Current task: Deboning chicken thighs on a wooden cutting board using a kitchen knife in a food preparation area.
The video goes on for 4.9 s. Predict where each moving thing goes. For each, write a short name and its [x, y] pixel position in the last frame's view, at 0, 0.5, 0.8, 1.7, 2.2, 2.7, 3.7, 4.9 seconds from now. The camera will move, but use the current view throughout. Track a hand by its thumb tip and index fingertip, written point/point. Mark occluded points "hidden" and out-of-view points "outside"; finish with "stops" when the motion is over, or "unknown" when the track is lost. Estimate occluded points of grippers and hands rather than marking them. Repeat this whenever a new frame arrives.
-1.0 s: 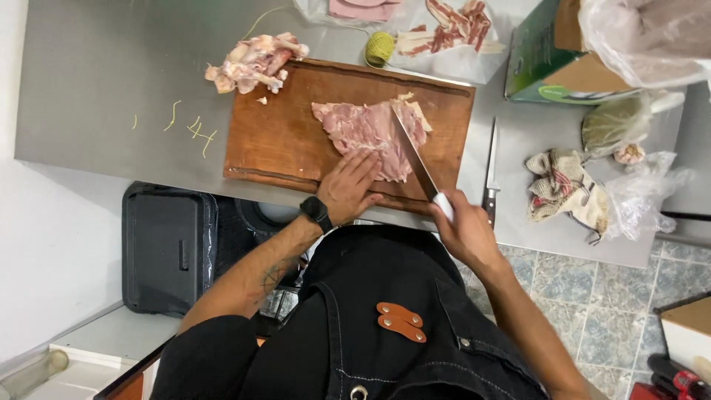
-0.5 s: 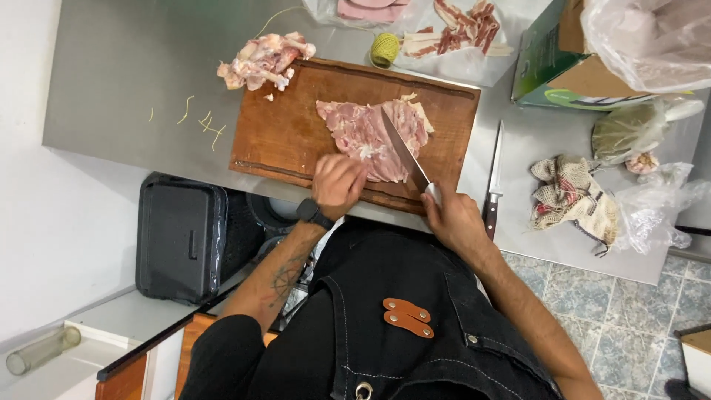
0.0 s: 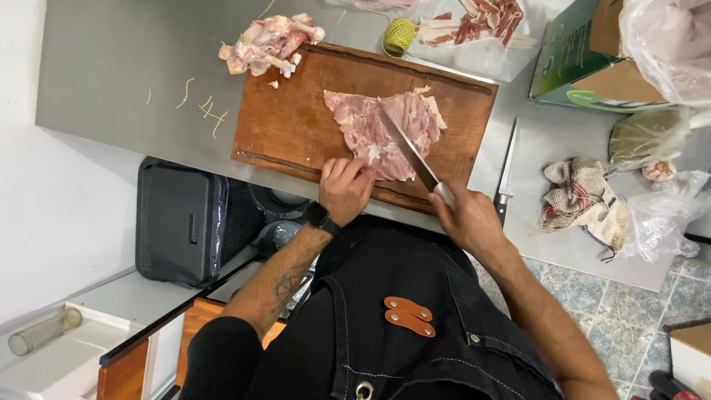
white-handled chef's knife: [419, 163] [474, 156] [527, 182] stops
deboned raw chicken thigh: [387, 132] [390, 131] [396, 135] [404, 154] [406, 123] [361, 108] [385, 134] [378, 145]
left hand: [375, 173]/[374, 170] [360, 142]/[360, 137] [370, 114]/[374, 96] [417, 153]/[415, 138] [394, 113]/[390, 87] [345, 111]/[329, 89] [332, 111]/[324, 102] [360, 126]/[362, 113]
right hand: [430, 201]/[439, 188] [466, 194]/[478, 182] [506, 216]/[526, 201] [373, 216]/[373, 200] [430, 139]/[427, 137] [386, 130]/[392, 114] [445, 124]/[451, 121] [402, 132]/[398, 121]

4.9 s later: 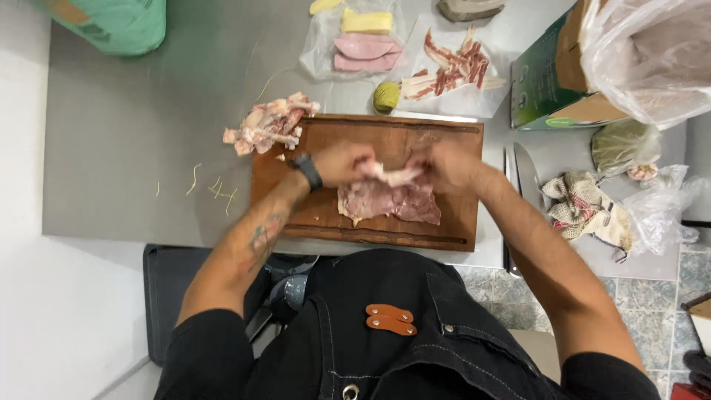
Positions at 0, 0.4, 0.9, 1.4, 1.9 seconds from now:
deboned raw chicken thigh: [389, 193] [389, 182] stops
left hand: [368, 178]/[367, 166] [370, 169]/[365, 153] [349, 193]/[352, 183] [346, 199]/[355, 187] [345, 200]/[344, 179]
right hand: [409, 178]/[404, 168] [415, 165]/[408, 152] [429, 204]/[425, 189] [430, 212]/[433, 199] [442, 214]/[438, 200]

